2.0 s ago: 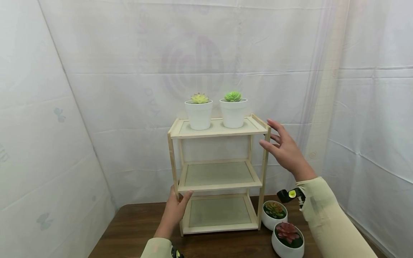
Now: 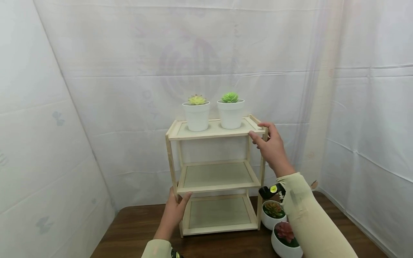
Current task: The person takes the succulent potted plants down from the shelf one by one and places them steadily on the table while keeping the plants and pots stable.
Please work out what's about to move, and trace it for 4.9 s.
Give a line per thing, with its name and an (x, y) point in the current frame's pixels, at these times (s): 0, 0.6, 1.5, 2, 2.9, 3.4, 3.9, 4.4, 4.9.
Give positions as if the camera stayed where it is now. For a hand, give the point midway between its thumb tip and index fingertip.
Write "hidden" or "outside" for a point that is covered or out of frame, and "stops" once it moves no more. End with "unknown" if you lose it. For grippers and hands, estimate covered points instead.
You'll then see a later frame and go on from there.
left hand: (179, 187) (179, 187) (179, 187) (178, 187) (174, 184) (171, 180) (169, 177) (167, 174) (165, 169)

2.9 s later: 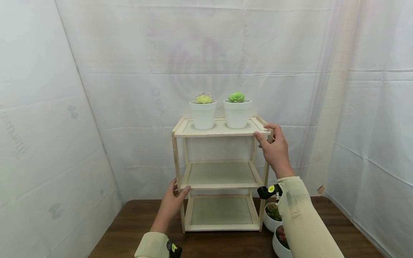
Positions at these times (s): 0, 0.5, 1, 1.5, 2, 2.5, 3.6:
left hand: (179, 181) (176, 177) (174, 173) (172, 170) (170, 165) (169, 161) unknown

